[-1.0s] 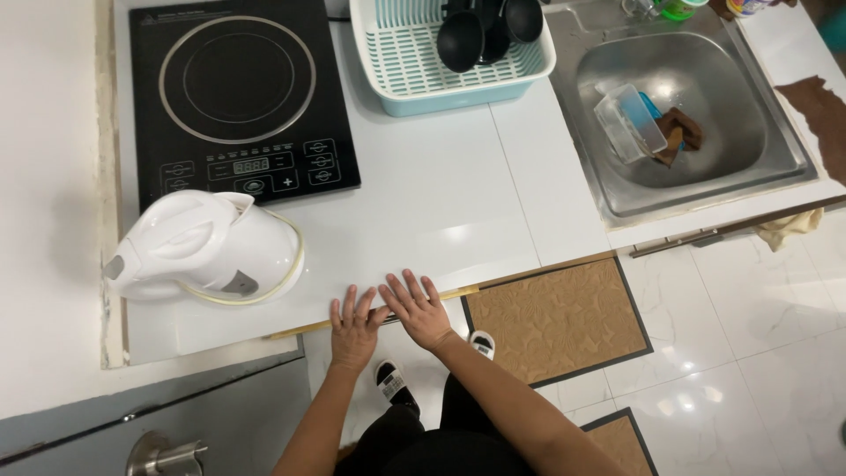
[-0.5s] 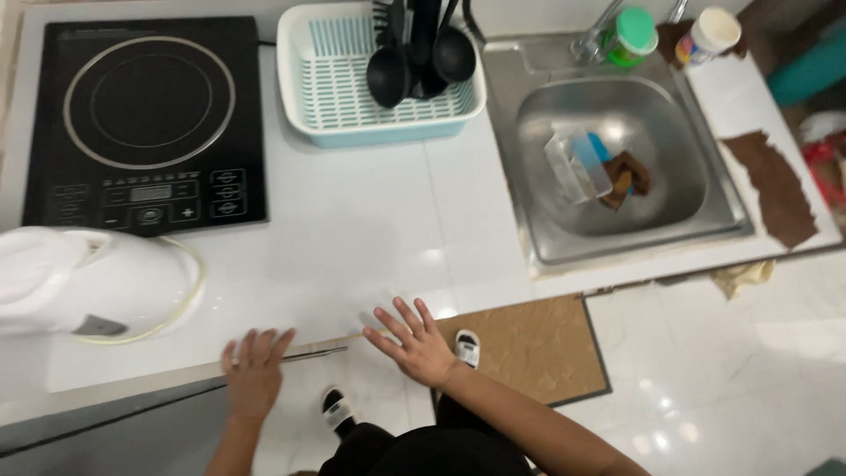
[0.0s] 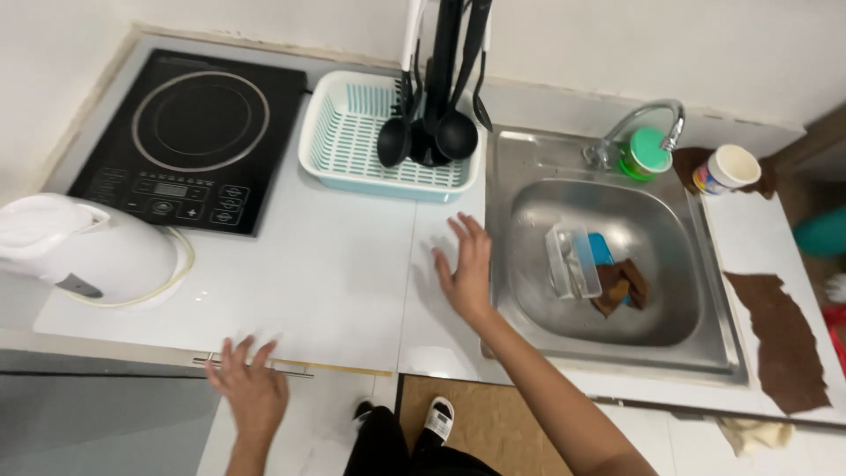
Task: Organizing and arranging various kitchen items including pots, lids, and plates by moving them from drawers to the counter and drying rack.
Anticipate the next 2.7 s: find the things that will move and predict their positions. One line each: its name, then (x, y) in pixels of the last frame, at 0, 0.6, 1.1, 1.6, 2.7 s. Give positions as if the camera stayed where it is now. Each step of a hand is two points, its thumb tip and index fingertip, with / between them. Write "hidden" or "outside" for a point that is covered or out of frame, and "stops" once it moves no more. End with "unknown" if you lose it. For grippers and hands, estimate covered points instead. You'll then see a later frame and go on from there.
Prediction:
black utensil stand with hanging ladles: (436, 82) (436, 82) (441, 62) (463, 28) (584, 85)
left hand: (268, 373)/(271, 345) (365, 247)/(374, 227) (383, 200)/(394, 177) (398, 191)/(392, 175) (421, 188)/(414, 178)
right hand: (438, 250)/(451, 222) (456, 93)/(493, 80) (423, 67)/(446, 50) (453, 36)/(469, 28) (577, 86)/(590, 83)

